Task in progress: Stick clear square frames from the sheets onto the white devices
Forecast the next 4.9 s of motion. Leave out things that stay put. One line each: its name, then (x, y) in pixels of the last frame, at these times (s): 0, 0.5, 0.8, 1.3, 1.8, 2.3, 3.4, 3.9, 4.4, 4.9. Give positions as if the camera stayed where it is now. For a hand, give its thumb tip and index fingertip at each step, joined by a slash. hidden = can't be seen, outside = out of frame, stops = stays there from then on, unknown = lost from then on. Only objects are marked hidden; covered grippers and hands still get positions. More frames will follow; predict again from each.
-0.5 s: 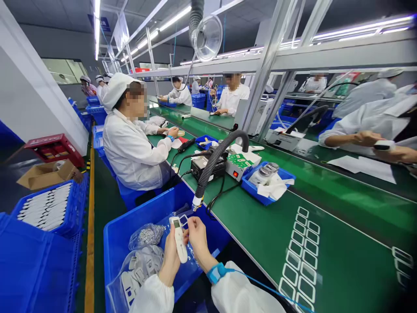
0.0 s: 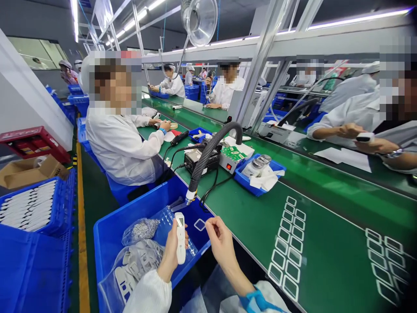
white handheld thermometer: (180, 237) (221, 274) (235, 279) (260, 292) (264, 293) (294, 300) hidden outside stops
clear square frame with white border: (199, 224) (240, 259) (253, 266) (252, 266) (244, 263) (254, 269) hidden hidden hidden hidden
clear square frame with white border: hidden hidden hidden hidden hidden hidden hidden hidden (322, 208) (317, 215)
clear sheet of square frames: (289, 246) (289, 246) (289, 246) (289, 246) (289, 246) (289, 246) (289, 246) (292, 246) (309, 248) (293, 240)
left hand: (177, 217)/(187, 225) (208, 245)/(221, 264) (216, 249)/(230, 269) (236, 259)/(244, 279) (238, 259)/(249, 284) (267, 280)/(260, 288) (284, 199)/(298, 188) (285, 199)/(296, 188) (305, 193)/(298, 198) (312, 198)/(307, 201)
right hand: (207, 221)/(207, 228) (246, 251)/(250, 263) (260, 256)/(262, 267) (258, 256)/(258, 269) (257, 267)/(248, 263) (264, 261)/(255, 252) unknown

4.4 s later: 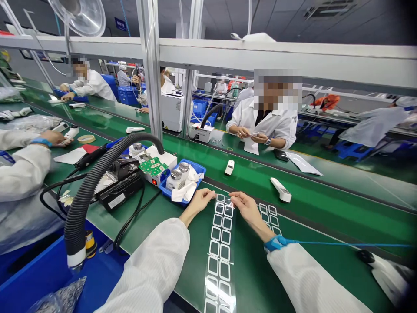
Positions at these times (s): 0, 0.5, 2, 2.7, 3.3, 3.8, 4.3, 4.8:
white handheld thermometer: (387, 278) (387, 278) (387, 278) (387, 278) (387, 278) (387, 278) outside outside
clear square frame with white border: (229, 201) (226, 209) (226, 204) (228, 204) (234, 207) (275, 219) (272, 239) (266, 272)
clear sheet of square frames: (221, 250) (209, 248) (210, 248) (208, 240) (216, 247) (225, 252) (228, 246) (228, 246)
left hand: (216, 192)/(215, 196) (220, 195)/(220, 197) (216, 189)/(218, 198) (218, 194)/(219, 200) (223, 197)/(223, 202) (228, 203)/(228, 206) (222, 197)/(225, 201) outside/(255, 299)
right hand: (231, 196)/(229, 196) (229, 192)/(229, 196) (232, 201)/(233, 191) (235, 202)/(239, 192) (239, 204)/(241, 190) (279, 220)/(284, 202) outside outside/(285, 302)

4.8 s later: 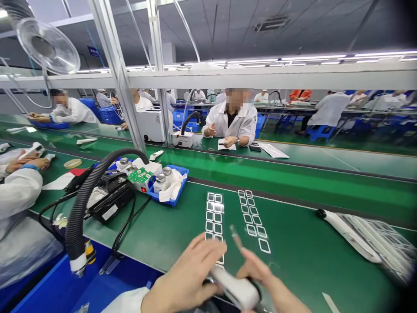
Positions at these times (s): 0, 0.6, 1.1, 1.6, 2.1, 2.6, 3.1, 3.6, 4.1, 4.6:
white handheld thermometer: (233, 286) outside outside outside outside outside outside outside outside (224, 211)
clear square frame with white border: (236, 237) (100, 292) (82, 293) (115, 301) (157, 305) (158, 304) outside (146, 310) (176, 308) (238, 214)
left hand: (219, 286)/(227, 256) (74, 302)/(94, 302) (61, 302)/(89, 305) (74, 292)/(99, 287) outside outside outside (139, 312)/outside outside (200, 211)/(201, 209)
right hand: (252, 306)/(245, 250) (105, 280)/(111, 286) (85, 282)/(87, 289) (122, 288)/(129, 296) (161, 291)/(171, 294) (162, 288)/(172, 295) (149, 295)/(157, 307) outside/(149, 299) (184, 292)/(176, 279) (239, 219)/(238, 213)

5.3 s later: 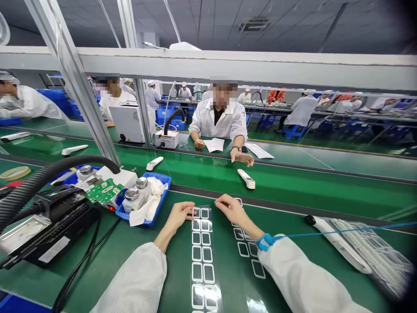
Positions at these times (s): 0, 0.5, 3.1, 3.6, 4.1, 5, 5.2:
white handheld thermometer: (338, 243) (338, 243) hidden hidden outside outside outside
clear square frame with white border: (205, 213) (204, 214) hidden hidden outside outside outside
clear sheet of square frames: (203, 256) (201, 235) (202, 257) stops
right hand: (217, 200)/(216, 204) (211, 211)/(209, 213) unknown

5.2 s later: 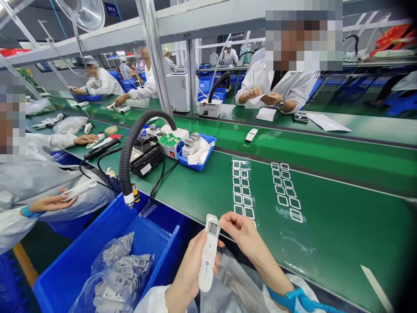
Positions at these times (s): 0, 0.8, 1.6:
white handheld thermometer: (208, 253) (212, 254) (311, 162)
clear square frame with white border: (214, 228) (217, 232) (322, 168)
left hand: (208, 228)/(218, 237) (224, 236)/(223, 247) (232, 176)/(229, 179)
right hand: (219, 218)/(221, 227) (226, 224)/(218, 219) (316, 174)/(322, 174)

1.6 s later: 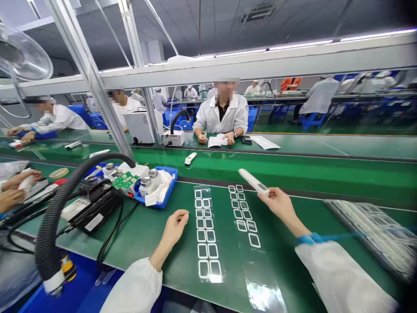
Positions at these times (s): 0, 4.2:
left hand: (190, 212)/(190, 213) outside
right hand: (259, 194)/(264, 192) (354, 251)/(375, 237)

